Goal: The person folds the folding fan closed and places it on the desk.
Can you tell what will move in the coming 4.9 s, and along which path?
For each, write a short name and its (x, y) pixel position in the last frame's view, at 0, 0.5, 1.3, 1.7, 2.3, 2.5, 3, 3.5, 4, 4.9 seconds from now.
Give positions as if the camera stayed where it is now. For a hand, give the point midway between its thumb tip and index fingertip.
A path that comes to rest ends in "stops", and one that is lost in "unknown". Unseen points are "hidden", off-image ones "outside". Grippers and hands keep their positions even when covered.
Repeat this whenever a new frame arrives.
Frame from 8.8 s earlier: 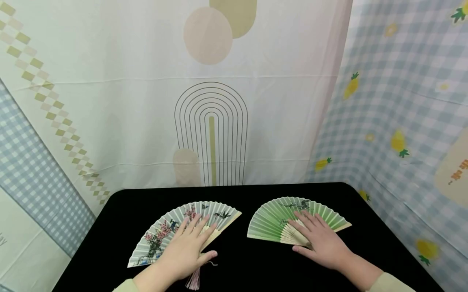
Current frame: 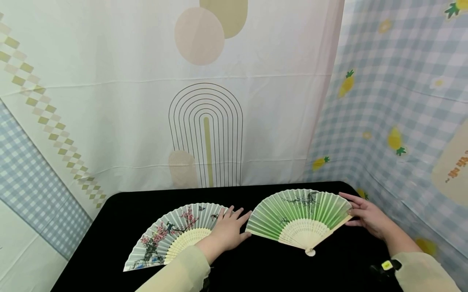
green folding fan: (300, 217) (299, 214) (295, 206) (293, 203) (290, 199) (289, 197) (288, 191) (288, 189) (287, 189) (284, 196)
left hand: (253, 222) (253, 215) (247, 207) (244, 204) (240, 202) (238, 201) (235, 199) (235, 199) (235, 200) (236, 203)
right hand: (342, 201) (342, 199) (341, 194) (340, 193) (340, 192) (342, 192) (341, 185) (340, 185) (341, 184) (334, 187)

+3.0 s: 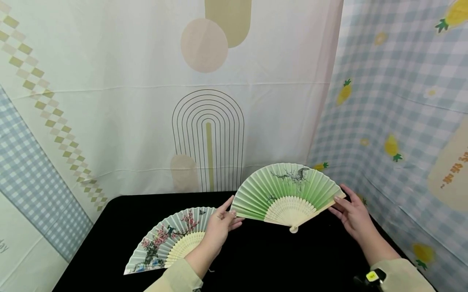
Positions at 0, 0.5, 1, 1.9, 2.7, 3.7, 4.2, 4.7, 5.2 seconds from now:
green folding fan: (287, 195) (287, 193) (287, 193) (284, 199) (282, 204) (281, 209) (278, 214) (276, 215) (275, 218)
right hand: (340, 189) (339, 189) (340, 188) (333, 190) (327, 191) (321, 192) (316, 194) (312, 195) (308, 196)

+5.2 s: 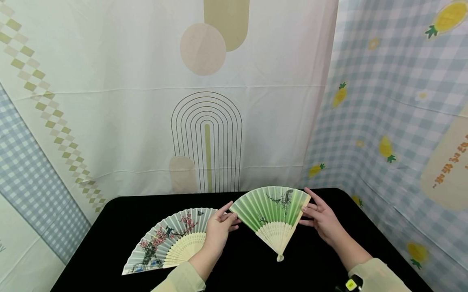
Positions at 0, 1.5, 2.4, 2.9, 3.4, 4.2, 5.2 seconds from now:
green folding fan: (272, 218) (269, 223) (266, 228) (266, 229) (266, 230) (265, 232) (264, 235)
left hand: (236, 207) (238, 207) (240, 208) (241, 208) (242, 208) (245, 208) (246, 208)
right hand: (305, 196) (296, 199) (288, 202) (287, 203) (285, 203) (282, 204) (278, 207)

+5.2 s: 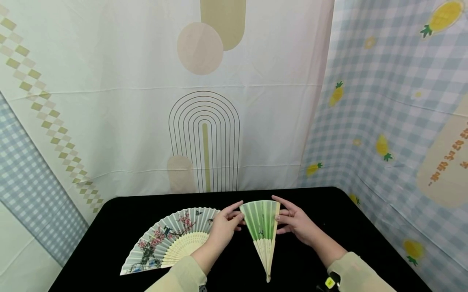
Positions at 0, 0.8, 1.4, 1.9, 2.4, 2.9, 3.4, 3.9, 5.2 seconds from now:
green folding fan: (262, 234) (260, 234) (261, 236) (260, 238) (260, 239) (259, 239) (259, 239) (257, 238) (251, 230)
right hand: (276, 206) (272, 206) (271, 206) (269, 208) (268, 209) (267, 209) (266, 208) (262, 211) (255, 225)

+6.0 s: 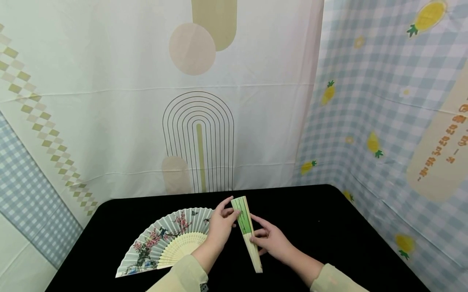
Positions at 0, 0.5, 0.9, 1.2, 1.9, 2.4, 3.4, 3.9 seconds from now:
green folding fan: (247, 231) (248, 232) (249, 233) (249, 234) (249, 232) (248, 230) (256, 233) (262, 237)
left hand: (238, 202) (239, 202) (239, 202) (240, 202) (238, 201) (237, 200) (246, 203) (254, 209)
right hand: (251, 226) (251, 226) (251, 226) (251, 226) (252, 226) (254, 232) (262, 235) (268, 238)

